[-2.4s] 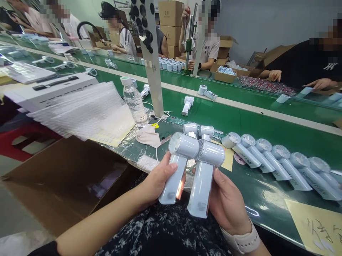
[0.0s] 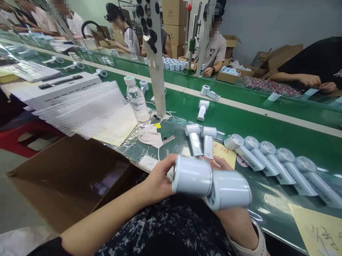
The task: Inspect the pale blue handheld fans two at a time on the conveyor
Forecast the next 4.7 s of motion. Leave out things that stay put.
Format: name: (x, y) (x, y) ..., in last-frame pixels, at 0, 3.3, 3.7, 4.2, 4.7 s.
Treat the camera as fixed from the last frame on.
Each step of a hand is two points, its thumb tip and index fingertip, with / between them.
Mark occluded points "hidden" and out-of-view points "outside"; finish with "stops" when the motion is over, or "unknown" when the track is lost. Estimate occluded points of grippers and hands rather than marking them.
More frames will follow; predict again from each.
pale blue handheld fan: (194, 138) (176, 132) (174, 133) (171, 133) (171, 139)
pale blue handheld fan: (203, 110) (219, 110) (184, 133) (187, 130) (188, 132)
white charging cable: (159, 154) (159, 154) (159, 154) (177, 202) (170, 202)
left hand: (189, 182)/(191, 163) (186, 136)/(180, 132) (168, 126)/(182, 133) (157, 126)/(180, 133) (155, 135)/(182, 143)
right hand: (205, 191)/(213, 159) (207, 118)/(210, 115) (194, 154)/(189, 148) (185, 173)/(187, 175) (189, 169)/(187, 187)

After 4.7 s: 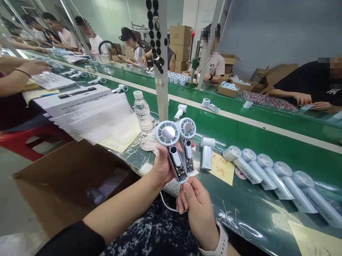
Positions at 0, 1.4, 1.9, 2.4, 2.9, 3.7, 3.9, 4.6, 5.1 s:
pale blue handheld fan: (172, 148) (166, 151) (171, 152) (170, 152) (169, 151) (179, 160) (181, 161) (176, 159) (178, 163)
pale blue handheld fan: (188, 142) (186, 147) (190, 149) (218, 164) (215, 161) (210, 167) stops
white charging cable: (168, 208) (206, 189) stops
left hand: (158, 145)/(181, 153) (150, 145)/(177, 156) (155, 147)/(180, 159) unknown

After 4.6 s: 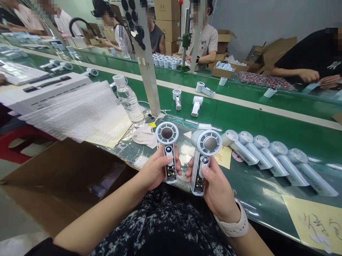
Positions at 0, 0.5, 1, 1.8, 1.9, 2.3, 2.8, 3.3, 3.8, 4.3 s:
pale blue handheld fan: (169, 150) (170, 154) (172, 156) (180, 159) (178, 161) (178, 160) (174, 159) (172, 159) (184, 162) (186, 164)
pale blue handheld fan: (203, 158) (204, 157) (207, 158) (204, 166) (204, 164) (203, 173) (204, 168) (210, 174) (215, 171) (212, 171)
left hand: (176, 157)/(176, 148) (177, 163)/(179, 155) (179, 166)/(182, 162) (175, 166)/(180, 148) (178, 169)/(183, 151) (174, 163)/(186, 158) (170, 161)/(183, 156) (178, 161)/(179, 162) (183, 169)/(187, 151) (185, 174)/(188, 153)
right hand: (202, 163)/(196, 159) (203, 161)/(196, 157) (205, 164)/(199, 155) (213, 163)/(201, 158) (213, 161)/(202, 155) (211, 167)/(201, 157) (211, 164)/(204, 156) (215, 162)/(204, 166) (224, 163)/(215, 158) (213, 168)/(212, 153)

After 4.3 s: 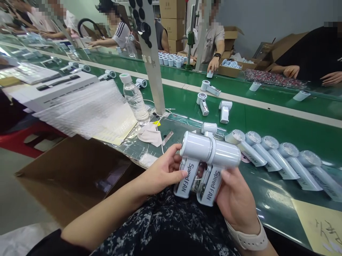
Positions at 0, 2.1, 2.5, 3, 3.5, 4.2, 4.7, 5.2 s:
pale blue handheld fan: (191, 162) (126, 129) (170, 141) (197, 146) (190, 144) (313, 143) hidden hidden
pale blue handheld fan: (218, 171) (294, 171) (257, 162) (261, 175) (266, 178) (340, 155) hidden hidden
pale blue handheld fan: (209, 130) (209, 130) (209, 130) (209, 130) (209, 130) (211, 132) (203, 127) (200, 127)
pale blue handheld fan: (203, 103) (203, 103) (203, 103) (203, 103) (203, 103) (203, 103) (203, 103) (228, 93)
pale blue handheld fan: (225, 111) (225, 111) (225, 111) (225, 111) (225, 111) (225, 111) (225, 111) (240, 101)
left hand: (191, 173)/(193, 152) (138, 156)/(142, 138) (178, 150)/(188, 146) (204, 150)/(208, 147) (196, 146)/(201, 146) (219, 154)/(222, 141) (201, 135)/(200, 126) (200, 139)/(199, 130)
right hand: (219, 168)/(218, 152) (259, 184)/(252, 163) (246, 163)/(240, 155) (280, 181)/(251, 161) (251, 199)/(247, 156) (304, 160)/outside (334, 156)/(341, 151) (224, 116)/(227, 114)

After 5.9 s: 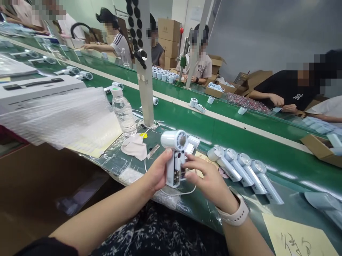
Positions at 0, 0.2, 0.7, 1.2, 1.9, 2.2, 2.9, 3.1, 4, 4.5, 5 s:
pale blue handheld fan: (174, 155) (162, 154) (158, 159) (150, 156) (153, 152) (183, 174) (177, 168) (174, 167) (171, 166) (173, 166) (174, 176)
pale blue handheld fan: (184, 152) (178, 153) (173, 158) (168, 155) (168, 148) (206, 165) (199, 177) (198, 177) (198, 182) (201, 180) (200, 191)
pale blue handheld fan: (191, 145) (194, 152) stops
white charging cable: (174, 195) (174, 197) (156, 220) (163, 222) (146, 167) stops
left hand: (172, 150)/(180, 150) (161, 147)/(171, 150) (140, 149)/(167, 157) (133, 144)/(161, 160) (144, 150)/(163, 155) (177, 175)/(180, 163) (183, 186)/(183, 174) (182, 185)/(183, 170) (178, 175)/(176, 170) (181, 175)/(177, 167) (174, 174)/(177, 165)
right hand: (182, 168)/(183, 169) (191, 170)/(195, 175) (166, 197)/(169, 210) (169, 199)/(168, 213) (189, 186)/(183, 193) (194, 186)/(192, 167) (192, 184)/(194, 168) (190, 184)/(193, 168) (195, 180)/(190, 177) (198, 181)/(192, 175) (206, 180)/(191, 175)

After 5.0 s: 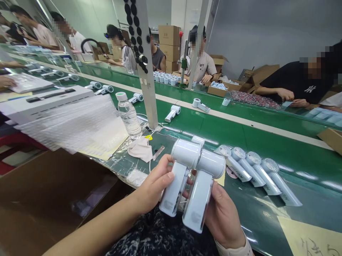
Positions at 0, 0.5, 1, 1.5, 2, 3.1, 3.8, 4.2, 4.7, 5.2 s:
pale blue handheld fan: (178, 174) (183, 178) (175, 163) (165, 157) stops
pale blue handheld fan: (203, 187) (208, 195) (209, 187) (202, 187) (186, 198) (188, 205) (187, 200) (192, 202) (190, 201) (187, 200)
pale pink wiping cloth: (140, 149) (140, 149) (140, 149) (145, 148) (183, 182) (183, 183) (180, 181) (172, 175) (180, 181) (186, 175)
left hand: (178, 172)/(181, 164) (182, 175)/(182, 166) (176, 162)/(174, 159) (144, 146)/(145, 142) (183, 183)/(184, 181) (190, 176)/(197, 164) (186, 160)/(191, 157) (179, 150)/(185, 153) (193, 176)/(195, 155) (198, 179)/(200, 163)
right hand: (212, 178)/(196, 174) (219, 179)/(200, 179) (215, 175)/(202, 180) (203, 187)/(194, 181) (183, 195)/(178, 181) (179, 200)/(178, 190) (179, 199)/(178, 186) (191, 199)/(179, 193) (187, 195)/(179, 185) (181, 192)/(182, 183)

